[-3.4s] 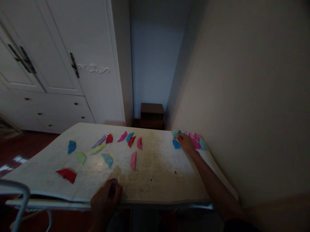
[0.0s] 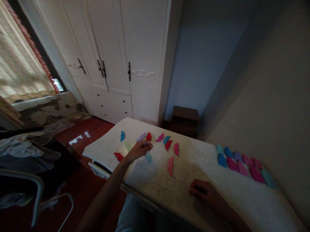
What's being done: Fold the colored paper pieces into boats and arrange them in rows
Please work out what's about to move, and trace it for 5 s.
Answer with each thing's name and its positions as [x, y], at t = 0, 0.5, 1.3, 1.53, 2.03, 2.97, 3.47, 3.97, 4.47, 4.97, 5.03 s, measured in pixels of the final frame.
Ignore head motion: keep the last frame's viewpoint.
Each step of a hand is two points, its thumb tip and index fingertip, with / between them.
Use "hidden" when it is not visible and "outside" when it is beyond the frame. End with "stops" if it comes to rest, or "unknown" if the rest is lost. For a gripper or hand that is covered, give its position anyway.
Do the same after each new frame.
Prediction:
small red paper boat: [149, 137] [150, 135] [198, 144] [206, 149] [212, 151] stops
left hand: [152, 147]/[151, 149] [152, 139]/[151, 135] [203, 152]/[200, 140] [211, 157]/[207, 146] [216, 156]/[212, 147] [240, 184]/[241, 185] [201, 183]/[210, 183] [148, 168]/[156, 170] [147, 164]/[151, 167] [156, 171]/[158, 172] [156, 171]/[158, 172]
right hand: [189, 188]/[192, 196] [201, 199]/[201, 207] [199, 199]/[198, 202] [199, 199]/[197, 201] [198, 200]/[195, 201] [189, 198]/[185, 191] unknown

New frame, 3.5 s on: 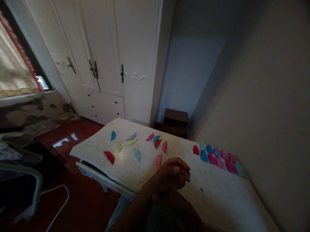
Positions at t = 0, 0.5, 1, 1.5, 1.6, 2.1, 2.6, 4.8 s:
light pink paper boat: [158, 161] [158, 161] [158, 162] [158, 161] [158, 162] [164, 167] [214, 179] hidden
left hand: [178, 169]/[186, 170] [135, 161]/[143, 163] [135, 160]/[139, 163] [143, 166]/[146, 167] [143, 166]/[146, 168] [144, 166]/[146, 167] stops

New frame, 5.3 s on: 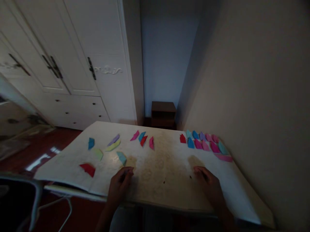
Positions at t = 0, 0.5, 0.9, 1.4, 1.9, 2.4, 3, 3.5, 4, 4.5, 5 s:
light blue paper boat: [122, 157] [122, 157] [125, 159] [127, 157] [134, 153] [150, 153] [191, 150] [203, 155] [209, 155] stops
left hand: [132, 171]/[133, 170] [122, 162]/[116, 159] [126, 159]/[120, 156] [121, 160]/[120, 163] [130, 158]/[128, 156] [152, 159]/[149, 157] [195, 155]/[191, 157] [207, 157]/[212, 159] [208, 160]/[211, 158] [208, 158]/[206, 157] [207, 160]/[208, 155]
right hand: [196, 170]/[194, 171] [170, 182]/[172, 188] [171, 183]/[173, 189] [171, 183]/[172, 188] [171, 182]/[172, 188] [171, 181]/[173, 189] [173, 179]/[174, 187] [200, 184]/[200, 193] [200, 186]/[201, 195] stops

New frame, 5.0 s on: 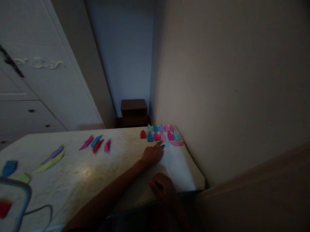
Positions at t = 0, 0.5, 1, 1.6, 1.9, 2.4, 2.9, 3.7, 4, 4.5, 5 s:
light blue paper boat: [166, 144] [164, 145] [164, 145] [164, 145] [164, 145] [164, 145] [164, 145] [164, 145] [164, 145] [161, 144] [159, 146]
magenta paper boat: [108, 146] [108, 146] [108, 146] [105, 151] [109, 156] [152, 143] [150, 146] [146, 146] [145, 146] [147, 147] [147, 147]
left hand: [162, 152]/[164, 147] [125, 168]/[126, 169] [85, 184]/[83, 190] [72, 182]/[73, 189] [72, 182]/[72, 189] [71, 182]/[72, 188] [73, 181]/[73, 186] [76, 179]/[75, 185] stops
right hand: [150, 181]/[153, 189] [150, 179]/[153, 187] [114, 159]/[119, 153] [108, 152]/[107, 150] [112, 154]/[111, 154] [154, 143]/[151, 141] [153, 144]/[149, 143] [143, 155]/[146, 147] [143, 155]/[147, 147] [153, 152]/[160, 145] [156, 153]/[160, 146]

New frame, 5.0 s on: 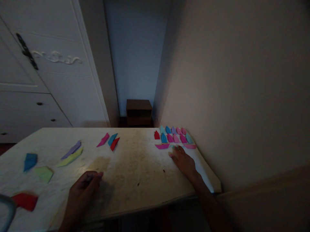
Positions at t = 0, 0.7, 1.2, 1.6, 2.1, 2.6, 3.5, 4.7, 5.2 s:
large red paper boat: [25, 201] [25, 201] [25, 201] [25, 201] [23, 204] [15, 215] [26, 198] [162, 160] [193, 156]
left hand: [103, 174]/[99, 179] [103, 173]/[98, 180] [101, 174]/[98, 180] [93, 176]/[92, 183] [30, 205]/[14, 197] [13, 217]/[10, 207] outside/[18, 206] [154, 159]/[153, 160] [186, 154]/[188, 157]
right hand: [172, 154]/[174, 147] [172, 154]/[174, 147] [163, 162]/[163, 154] [146, 179]/[152, 187] [149, 179]/[151, 179] [149, 179]/[151, 178] [147, 178]/[151, 181] [146, 186]/[152, 194] [170, 191]/[172, 200]

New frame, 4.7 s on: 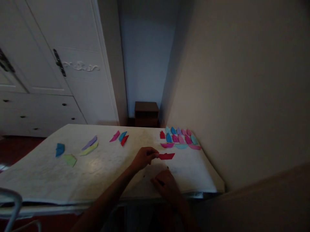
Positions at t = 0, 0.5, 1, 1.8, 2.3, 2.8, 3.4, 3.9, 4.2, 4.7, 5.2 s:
large red paper boat: [167, 156] [197, 156] [199, 153] [199, 151] [198, 150] [199, 149] [199, 150] [199, 150] [200, 150] [196, 152] [196, 152]
left hand: [159, 155]/[158, 156] [191, 154]/[192, 156] [193, 153]/[195, 151] [193, 152]/[194, 152] [194, 152]/[193, 152] [198, 152]/[197, 149] [202, 154]/[198, 150] [199, 154]/[198, 151] [198, 154]/[199, 151] [177, 164]/[178, 164] [122, 172]/[127, 169]
right hand: [151, 178]/[156, 186] [173, 184]/[175, 193] [173, 184]/[173, 191] [170, 185]/[172, 193] unknown

